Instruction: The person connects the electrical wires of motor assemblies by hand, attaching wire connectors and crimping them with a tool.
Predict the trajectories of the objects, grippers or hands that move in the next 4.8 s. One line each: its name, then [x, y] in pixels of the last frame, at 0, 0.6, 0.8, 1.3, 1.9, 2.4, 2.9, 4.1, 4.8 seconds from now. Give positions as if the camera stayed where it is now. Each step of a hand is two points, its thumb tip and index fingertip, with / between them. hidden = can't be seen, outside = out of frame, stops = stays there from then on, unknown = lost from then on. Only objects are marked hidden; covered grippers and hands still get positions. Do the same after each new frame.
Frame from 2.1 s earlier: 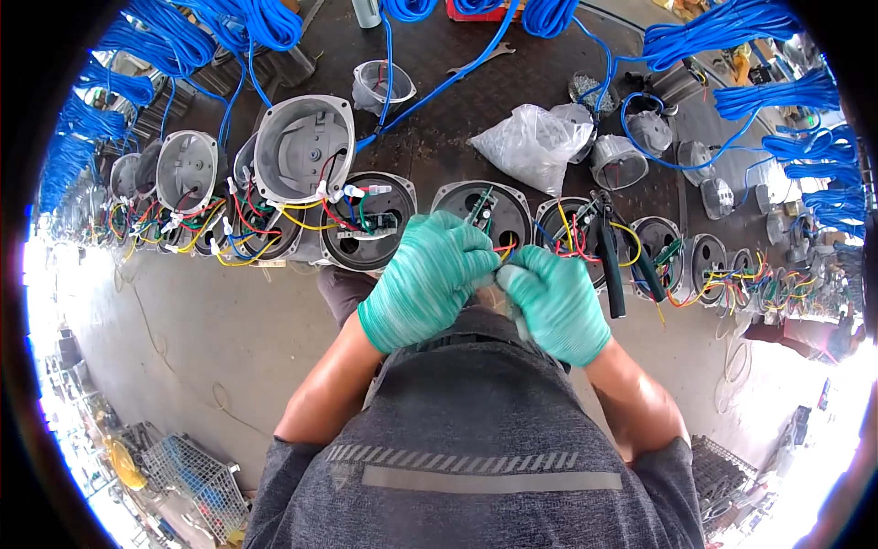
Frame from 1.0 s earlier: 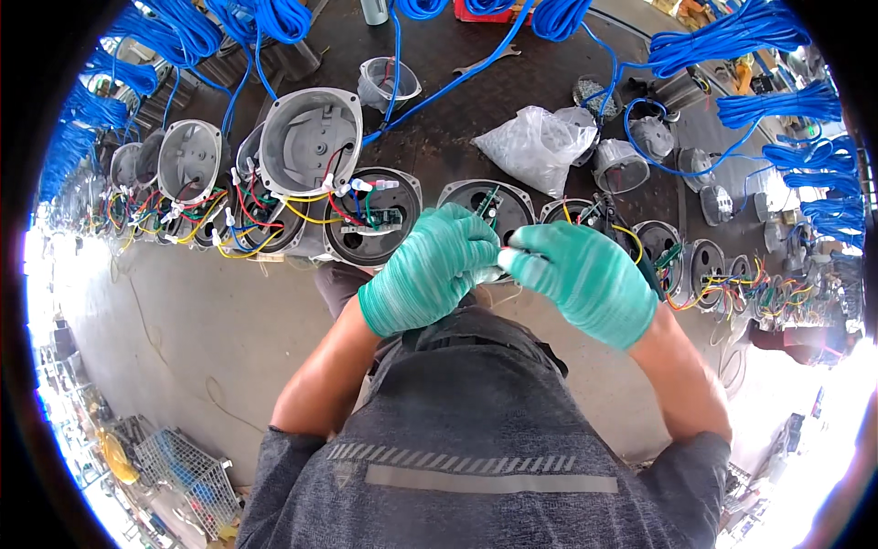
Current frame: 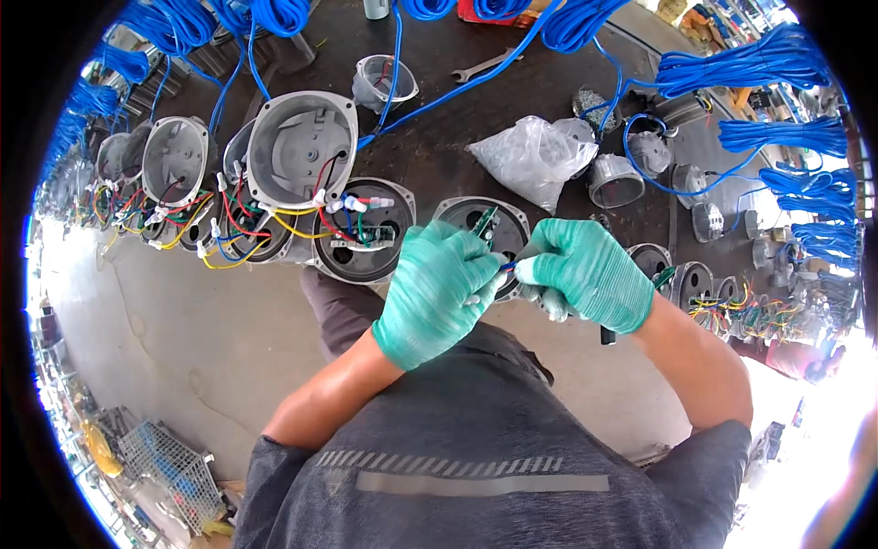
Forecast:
black crimping pliers: [609, 266] [609, 266] [609, 266] [609, 266] [609, 266] [609, 266] [609, 266] [535, 307] [524, 303]
white wire connector cap: hidden hidden hidden hidden [542, 249] [509, 262] [508, 261] [510, 258] [511, 271]
left hand: [496, 275]/[498, 263] [485, 295]/[495, 273] [491, 292]/[504, 268] [499, 269]/[497, 264] [495, 270]/[491, 260] [493, 275]/[492, 262] [488, 275]/[490, 267] [488, 279]/[490, 266] [487, 288]/[497, 270]
right hand: [523, 274]/[530, 280] [542, 160]/[539, 153] [541, 158]/[543, 148] [583, 147]/[578, 134] [544, 270]/[540, 245] [517, 267]/[513, 251] [596, 322]/[637, 251] [538, 347]/[540, 279] [522, 327]/[524, 288]

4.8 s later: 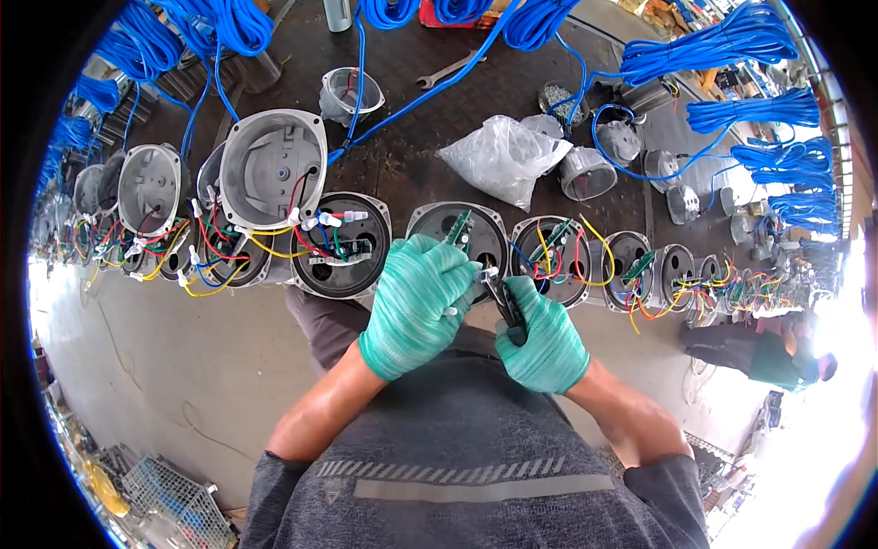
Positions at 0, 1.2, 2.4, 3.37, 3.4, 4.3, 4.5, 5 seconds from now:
black crimping pliers: [506, 302] hidden [591, 267] stops
white wire connector cap: [490, 272] [452, 268] hidden hidden hidden hidden hidden hidden
bunch of colored motor wires: [479, 274] [444, 291] [440, 288] [439, 285] [439, 286] [446, 304] [452, 290] [452, 287]
left hand: [468, 291]/[476, 272] [404, 301]/[414, 279] [409, 293]/[411, 282] [423, 325]/[433, 310] [424, 326]/[434, 310] [438, 335]/[451, 315] [433, 331]/[441, 307] [438, 320]/[444, 309]
right hand: [507, 325]/[505, 287] [552, 279]/[546, 244] [472, 289]/[465, 268] [444, 289]/[467, 274] [444, 288]/[467, 273] [473, 291]/[471, 283] [485, 268]/[475, 261] [492, 276]/[488, 263]

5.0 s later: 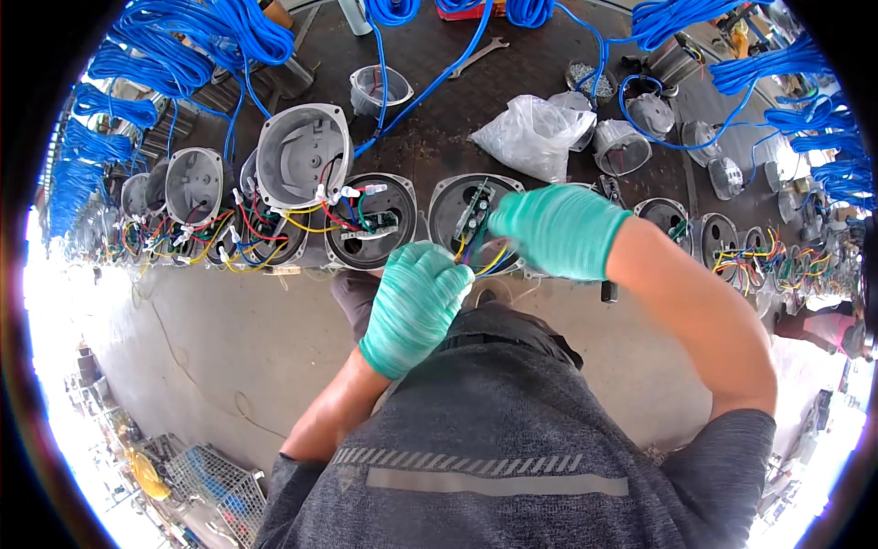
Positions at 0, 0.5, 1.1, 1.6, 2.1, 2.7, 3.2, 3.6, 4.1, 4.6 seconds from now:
bunch of colored motor wires: [477, 258] [473, 260] [466, 258] [500, 242] [503, 244] [505, 241] [517, 224] stops
left hand: [465, 291]/[468, 278] [467, 302]/[471, 280] [473, 301]/[468, 288] [484, 225]/[502, 177] [506, 218]/[508, 200] [498, 195]/[501, 182] [509, 217]/[518, 198] [517, 212]/[521, 198] [516, 215]/[519, 196] [513, 214]/[514, 200]
right hand: [518, 246]/[514, 234] [493, 256]/[514, 254] [486, 264]/[501, 259] [517, 209]/[523, 205] [539, 203]/[525, 192] [590, 203]/[582, 190] [554, 203]/[534, 192] [538, 205]/[532, 187] [521, 198]/[532, 212] [543, 202]/[529, 186]

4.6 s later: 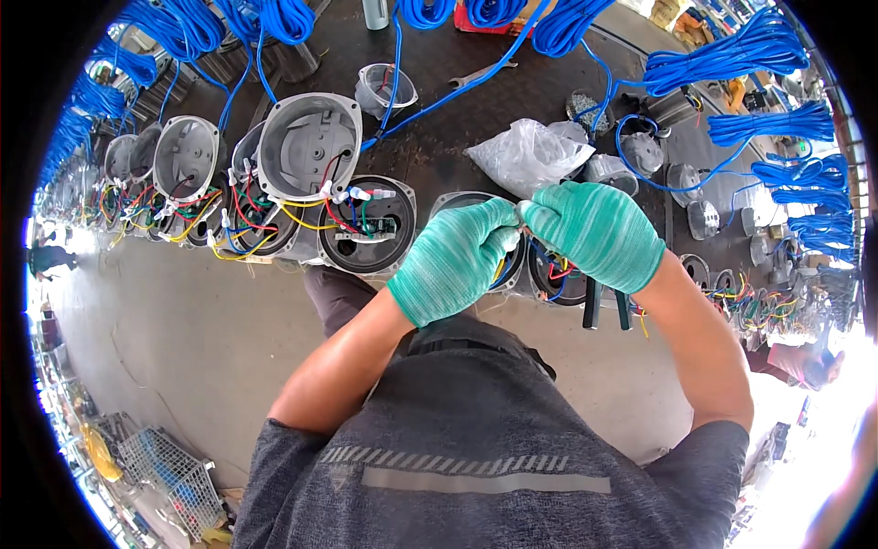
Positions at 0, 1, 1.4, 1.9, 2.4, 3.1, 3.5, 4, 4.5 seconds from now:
white wire connector cap: hidden hidden hidden hidden hidden hidden hidden [552, 219] [525, 232]
left hand: [514, 237]/[517, 224] [513, 238]/[517, 226] [513, 238]/[514, 226] [517, 245]/[518, 229] [513, 252]/[513, 241] [517, 257]/[512, 252] [517, 245]/[510, 236] [517, 249]/[509, 239] [509, 250]/[505, 240]
right hand: [543, 229]/[532, 213] [551, 231]/[534, 219] [540, 223]/[540, 236] [546, 240]/[541, 234] [577, 137]/[561, 133] [552, 161]/[548, 159] [581, 146]/[574, 137] [557, 224]/[551, 210] [528, 242]/[522, 220]

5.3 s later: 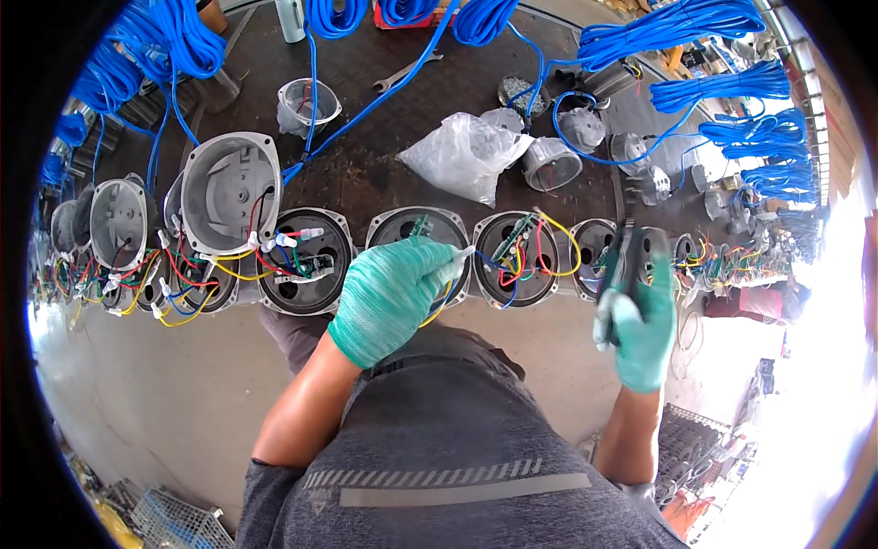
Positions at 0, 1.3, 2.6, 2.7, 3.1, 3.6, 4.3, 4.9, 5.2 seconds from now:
black crimping pliers: [619, 274] [505, 301] [548, 260] [542, 257] [552, 259] stops
white wire connector cap: hidden hidden hidden hidden hidden [400, 315] [400, 315] [433, 311] [450, 309]
white wire connector cap: [465, 253] [471, 257] [442, 229] [442, 225] [456, 272] stops
bunch of colored motor wires: [447, 285] [447, 285] [438, 290] [438, 289] [428, 299] stops
left hand: [447, 273]/[447, 258] [455, 281]/[453, 260] [439, 251]/[434, 240] [436, 245]/[433, 236] [418, 232]/[417, 217] [372, 266]/[373, 248] [374, 317]/[380, 302] [417, 334]/[406, 299] [399, 295]/[383, 292]
right hand: [616, 302]/[649, 236] [516, 336]/[520, 259] [535, 268]/[555, 220] [533, 267]/[553, 221] [544, 280]/[565, 238] [523, 430]/[526, 405] [523, 404]/[519, 387] [461, 303]/[460, 290] [458, 312]/[466, 299]

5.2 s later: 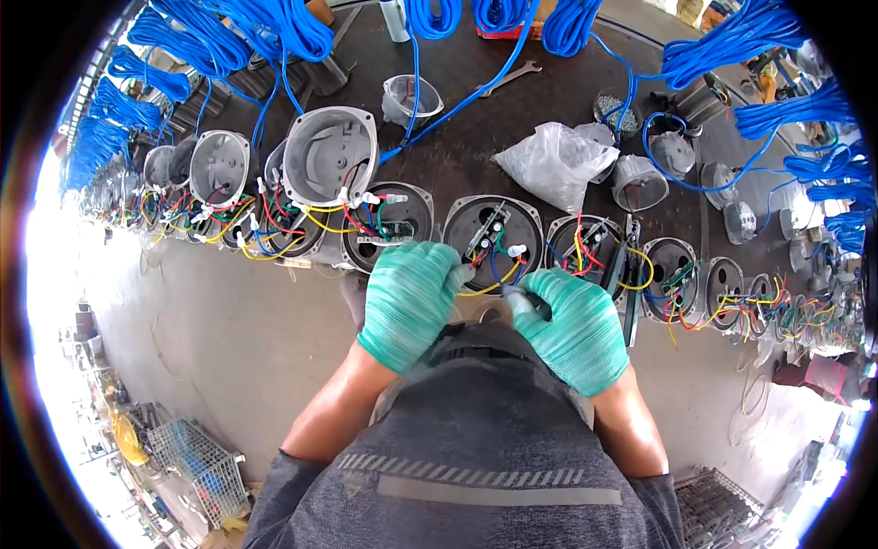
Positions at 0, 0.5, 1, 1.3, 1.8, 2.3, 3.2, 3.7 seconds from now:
white wire connector cap: [510, 290] [479, 271] [479, 271] [479, 271] [479, 271] [479, 271] [479, 271] hidden
white wire connector cap: [516, 251] hidden hidden hidden [524, 217] hidden hidden hidden
bunch of colored motor wires: [488, 272] [477, 260] [469, 264] [468, 266] [487, 265] [488, 268] [494, 263] [492, 239]
left hand: [468, 272]/[453, 267] [479, 233]/[470, 234] [464, 240]/[461, 234] [463, 240]/[471, 227] [460, 252]/[467, 239] [458, 252]/[465, 240] [467, 250]/[475, 233] [467, 275]/[481, 230]
right hand: [519, 296]/[529, 285] [501, 264]/[511, 248] [499, 268]/[498, 255] [491, 270]/[490, 252] [528, 229]/[528, 218] [537, 274]/[522, 257] [521, 186]/[528, 205] [494, 153]/[507, 168]

